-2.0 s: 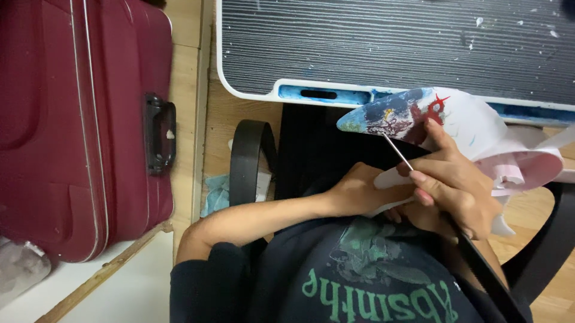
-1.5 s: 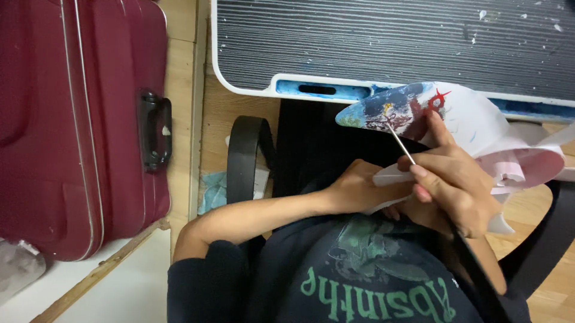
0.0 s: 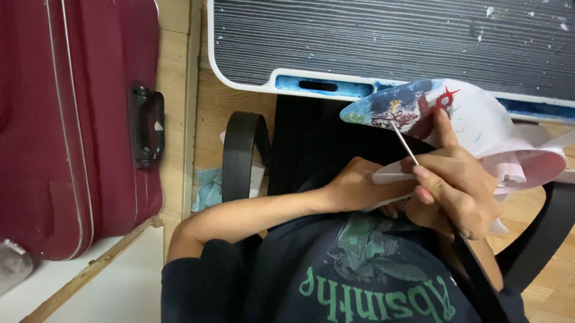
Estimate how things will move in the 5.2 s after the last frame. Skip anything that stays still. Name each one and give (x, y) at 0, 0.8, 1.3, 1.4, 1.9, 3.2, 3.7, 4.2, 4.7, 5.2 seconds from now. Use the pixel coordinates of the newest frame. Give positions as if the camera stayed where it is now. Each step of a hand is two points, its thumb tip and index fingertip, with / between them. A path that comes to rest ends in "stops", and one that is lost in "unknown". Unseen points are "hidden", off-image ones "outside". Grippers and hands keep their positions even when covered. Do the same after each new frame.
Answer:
black comb with metal tail: (455, 224) (474, 225) (449, 224) (466, 226) (445, 223) (449, 224) (435, 223) (449, 225) stops
right hand: (429, 189)/(423, 174) (451, 193)/(435, 178) (424, 195)/(418, 173) (440, 198)/(426, 175) (415, 187)/(409, 166) (415, 186)/(408, 167) (401, 175)/(395, 161) (407, 178)/(398, 158) (411, 176)/(405, 154) (417, 189)/(407, 165)

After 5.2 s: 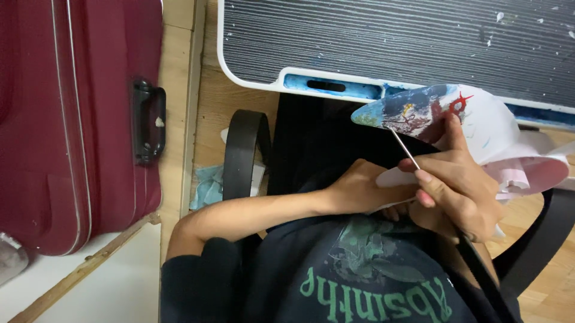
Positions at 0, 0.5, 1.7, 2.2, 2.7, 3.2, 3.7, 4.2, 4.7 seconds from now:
left hand: (421, 186)/(401, 200) (422, 186)/(410, 192) (419, 185)/(398, 196) (418, 185)/(402, 197) (417, 186)/(396, 198) (415, 186)/(401, 205) (419, 185)/(403, 197) (419, 190)/(400, 206) (419, 188)/(401, 203)
right hand: (424, 192)/(415, 169) (418, 186)/(407, 168) (428, 192)/(418, 172) (429, 201)/(415, 177) (422, 197)/(409, 177) (413, 195)/(404, 174) (420, 195)/(409, 177) (415, 194)/(407, 175) (420, 192)/(410, 176)

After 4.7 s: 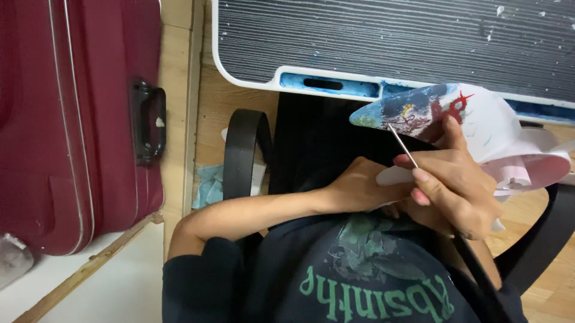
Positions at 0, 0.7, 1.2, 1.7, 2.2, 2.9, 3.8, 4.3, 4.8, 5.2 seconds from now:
black comb with metal tail: (454, 229) (445, 228) (459, 230) (468, 232) (459, 230) (465, 231) (448, 228) (453, 229) (444, 228) (445, 228)
right hand: (420, 190)/(409, 173) (415, 191)/(407, 175) (431, 192)/(418, 169) (442, 206)/(427, 180) (438, 199)/(423, 175) (440, 207)/(428, 179) (422, 192)/(413, 174) (427, 192)/(415, 171) (414, 194)/(407, 174) (417, 193)/(408, 175)

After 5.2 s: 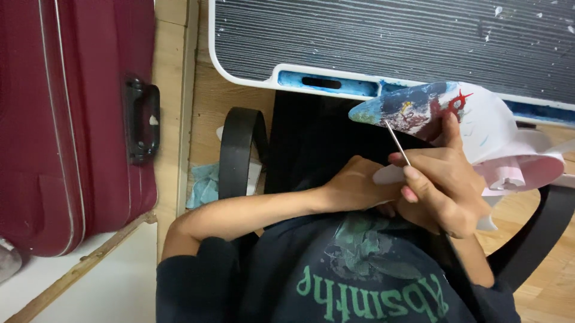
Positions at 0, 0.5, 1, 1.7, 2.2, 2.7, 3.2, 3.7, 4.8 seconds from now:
black comb with metal tail: (441, 228) (449, 231) (451, 233) (466, 236) (465, 233) (465, 236) (461, 232) (477, 237) (464, 232)
right hand: (413, 193)/(404, 175) (430, 199)/(414, 174) (430, 202)/(411, 180) (449, 215)/(424, 188) (447, 212)/(420, 182) (446, 210)/(433, 190) (441, 197)/(420, 170) (452, 211)/(426, 183) (445, 204)/(428, 183)

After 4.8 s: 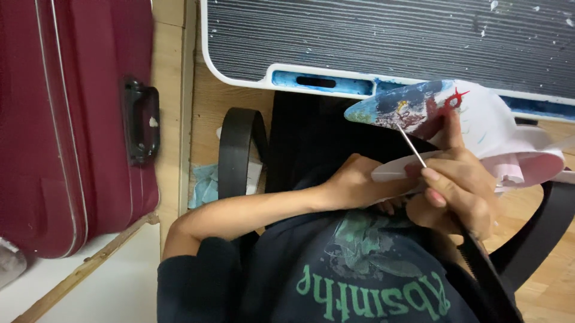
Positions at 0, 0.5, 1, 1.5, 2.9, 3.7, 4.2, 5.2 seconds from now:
black comb with metal tail: (464, 229) (474, 231) (478, 232) (475, 233) (480, 233) (486, 232) (482, 232) (480, 231)
left hand: (418, 179)/(399, 199) (412, 182)/(399, 186) (412, 181)/(400, 196) (415, 181)/(400, 189) (416, 182)/(398, 200) (414, 184)/(400, 201) (416, 184)/(399, 198) (415, 186)/(392, 195)
right hand: (444, 201)/(428, 180) (452, 203)/(428, 176) (458, 200)/(436, 185) (460, 207)/(436, 189) (463, 203)/(437, 185) (467, 202)/(442, 179) (461, 201)/(439, 181) (455, 204)/(440, 180)

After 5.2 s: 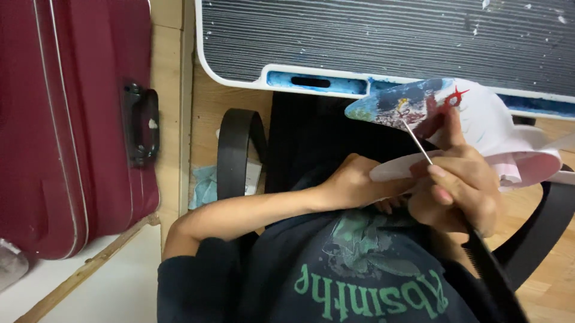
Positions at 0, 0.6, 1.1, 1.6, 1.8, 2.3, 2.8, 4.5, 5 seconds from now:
white plastic fan propeller with one painted blade: (494, 144) (491, 144) (491, 144) (490, 144) (487, 145) (489, 145) (487, 146) (482, 161) (502, 171)
black comb with metal tail: (470, 227) (457, 228) (457, 227) (461, 228) (447, 227) (453, 228) (442, 229) (554, 220) (562, 232)
left hand: (410, 185)/(387, 194) (409, 182)/(390, 190) (412, 180)/(391, 195) (412, 179)/(395, 196) (408, 180)/(390, 187) (415, 177)/(397, 195) (405, 180)/(388, 195) (407, 197)/(403, 155) (451, 152)/(429, 83)
right hand: (445, 201)/(431, 177) (439, 201)/(427, 178) (437, 206)/(423, 170) (434, 197)/(410, 161) (415, 184)/(404, 157) (426, 197)/(410, 168) (410, 195)/(402, 178) (567, 238)/(519, 183) (567, 227)/(518, 179)

